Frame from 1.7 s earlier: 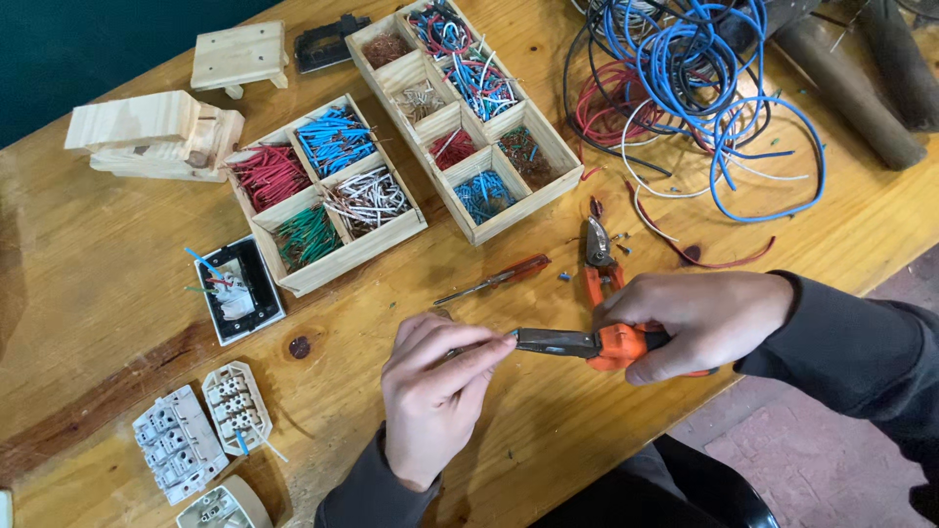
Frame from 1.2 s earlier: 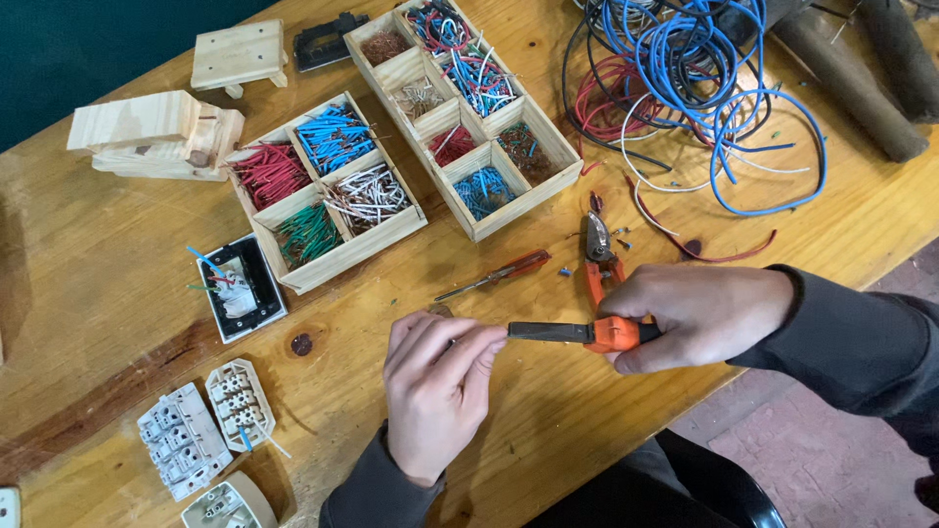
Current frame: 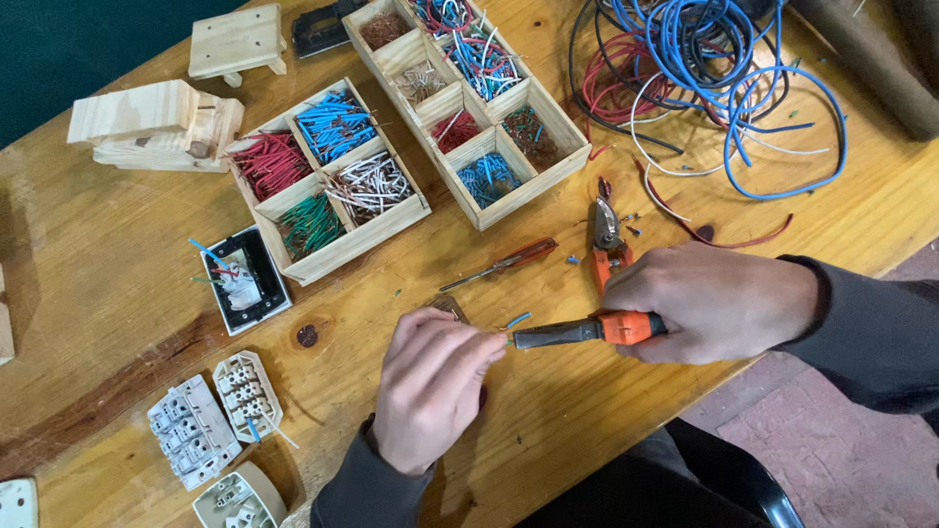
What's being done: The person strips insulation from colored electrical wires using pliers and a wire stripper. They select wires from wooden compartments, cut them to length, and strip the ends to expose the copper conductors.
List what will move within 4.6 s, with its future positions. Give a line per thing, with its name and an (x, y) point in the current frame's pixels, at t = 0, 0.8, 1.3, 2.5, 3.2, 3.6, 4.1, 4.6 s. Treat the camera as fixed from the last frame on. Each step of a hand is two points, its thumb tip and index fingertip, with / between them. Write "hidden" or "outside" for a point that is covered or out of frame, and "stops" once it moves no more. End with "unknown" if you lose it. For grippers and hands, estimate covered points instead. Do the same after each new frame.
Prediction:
orange and black combination pliers: (621, 329) (620, 335) (622, 341) (610, 335) (610, 339) (610, 341) (610, 344) (602, 340)
short green wire: (497, 336) hidden hidden (492, 347) (485, 354) (482, 356) (466, 360) (467, 354)
left hand: (494, 344)/(501, 341) (492, 340)/(491, 344) (502, 366)/(480, 359) (492, 348)/(484, 353) (476, 355)/(464, 373) (493, 357)/(487, 354) (490, 369)/(480, 349) (468, 355)/(453, 366)

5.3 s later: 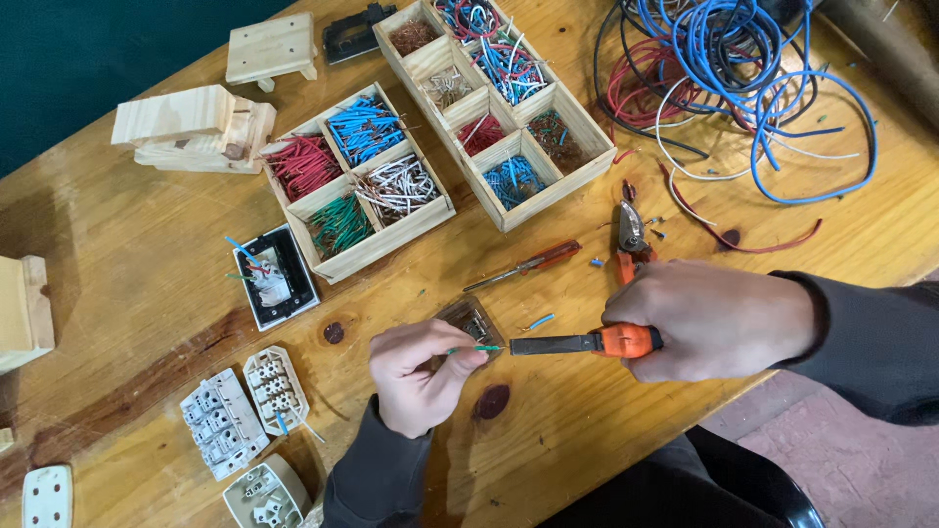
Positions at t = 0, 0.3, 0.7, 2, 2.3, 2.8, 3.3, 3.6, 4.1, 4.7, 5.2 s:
orange and black combination pliers: (621, 342) (624, 340) (620, 339) (609, 335) (603, 337) (611, 345) (679, 208) (686, 219) (692, 213) stops
short green wire: (478, 349) (488, 347) (473, 350) (470, 348) (464, 351) (450, 343) (467, 310) (490, 323) (514, 336) (490, 336) (505, 311)
left hand: (485, 348)/(479, 354) (494, 354)/(491, 340) (490, 351)/(476, 342) (486, 336)/(475, 348) (473, 330)/(458, 365) (422, 326)/(437, 365) (463, 313)/(465, 310) (491, 328)/(492, 323) (505, 346)/(502, 338) (463, 332)/(481, 358) (480, 318)/(495, 326)
right hand: (645, 357)/(665, 342) (648, 357)/(662, 346) (640, 359)/(654, 345) (613, 358)/(643, 341) (607, 362)/(633, 344) (608, 377)/(625, 359) (679, 240)/(702, 221) (678, 241)/(697, 203) (530, 348)/(519, 330) (512, 334)/(499, 324) (524, 316)/(512, 289)

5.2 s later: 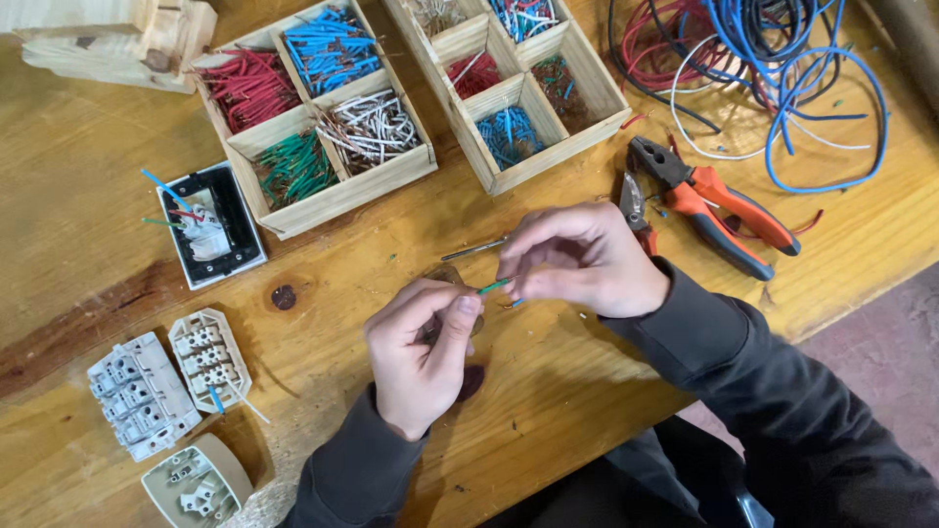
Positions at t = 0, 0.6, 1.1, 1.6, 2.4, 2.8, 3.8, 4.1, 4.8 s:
short green wire: (494, 286) (504, 291) (510, 294) (514, 290) (510, 290) (514, 290) (522, 288) stops
left hand: (464, 292)/(480, 302) (456, 278)/(466, 296) (439, 273)/(451, 294) (394, 256)/(411, 274) (419, 258)/(434, 272) (424, 258)/(431, 261) (402, 231)/(386, 207) (393, 228)/(371, 192) (375, 208)/(361, 188)
right hand: (518, 294)/(504, 261) (508, 276)/(503, 258) (519, 294)/(505, 284) (537, 287)/(527, 288) (517, 296)/(521, 290) (510, 289)/(505, 291) (451, 248)/(447, 252) (417, 183)/(421, 177) (361, 89)/(377, 97)

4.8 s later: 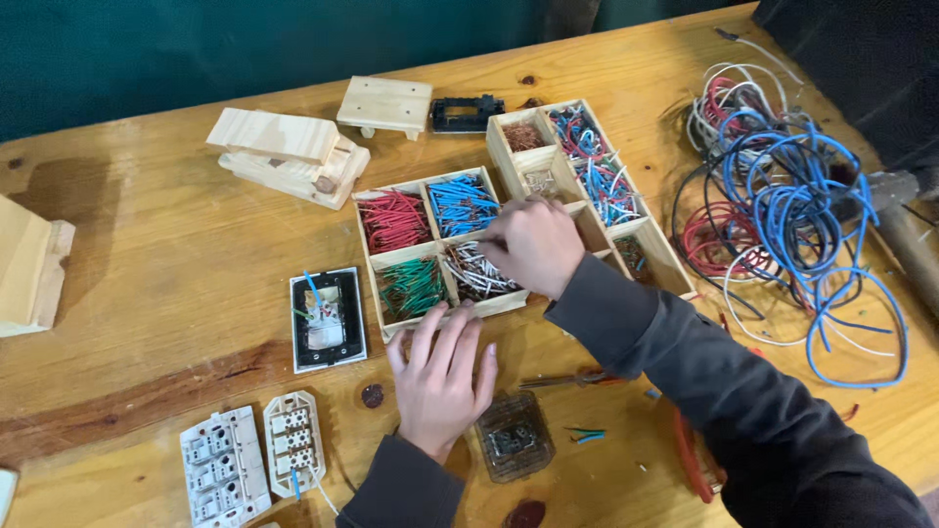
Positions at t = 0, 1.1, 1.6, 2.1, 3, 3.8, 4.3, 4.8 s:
right hand: (479, 240)/(487, 246) (490, 267)/(497, 269) (492, 252)/(491, 258) (476, 269)/(490, 261) (495, 252)/(499, 270) (496, 255)/(488, 247) (503, 256)/(478, 257) (482, 257)/(491, 262)

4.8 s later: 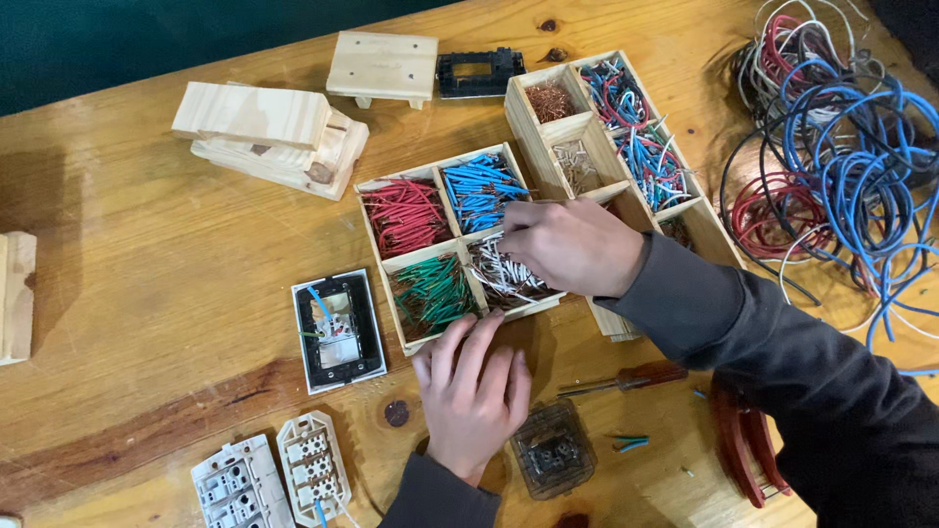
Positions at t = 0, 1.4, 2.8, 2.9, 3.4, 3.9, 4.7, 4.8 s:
short white wire: hidden (592, 340) outside outside outside outside outside outside
left hand: (517, 351)/(509, 354) (530, 360)/(518, 368) outside outside outside outside outside outside
right hand: (510, 252)/(520, 256) (592, 324)/(576, 315) outside outside outside outside outside outside

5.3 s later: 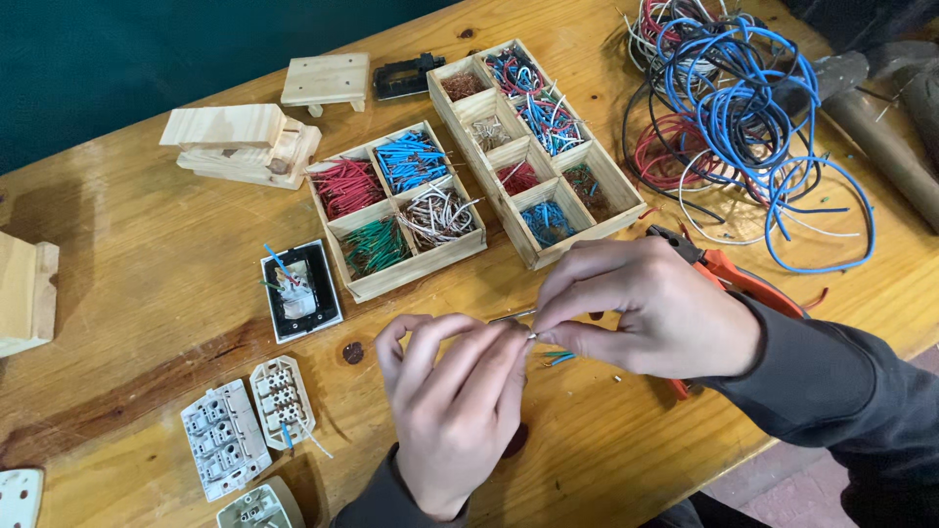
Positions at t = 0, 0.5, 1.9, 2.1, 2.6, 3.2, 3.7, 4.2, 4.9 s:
short white wire: (530, 336) (507, 320) (372, 222) (383, 217) (459, 222) (518, 300) (515, 323) (545, 322) (673, 337)
left hand: (522, 331)/(522, 335) (503, 322)/(502, 324) (355, 221)/(368, 221) (369, 219)/(384, 219) (468, 239)/(463, 203) (525, 308)/(534, 307) (521, 329)/(530, 329) (553, 327)/(555, 333) (673, 353)/(672, 348)
right hand: (543, 329)/(537, 331) (550, 313)/(549, 310) (450, 190)/(456, 192) (454, 172)/(461, 176) (488, 215)/(490, 206) (587, 309)/(581, 302) (595, 348)/(589, 330) (602, 362)/(592, 349) (705, 307)/(735, 296)

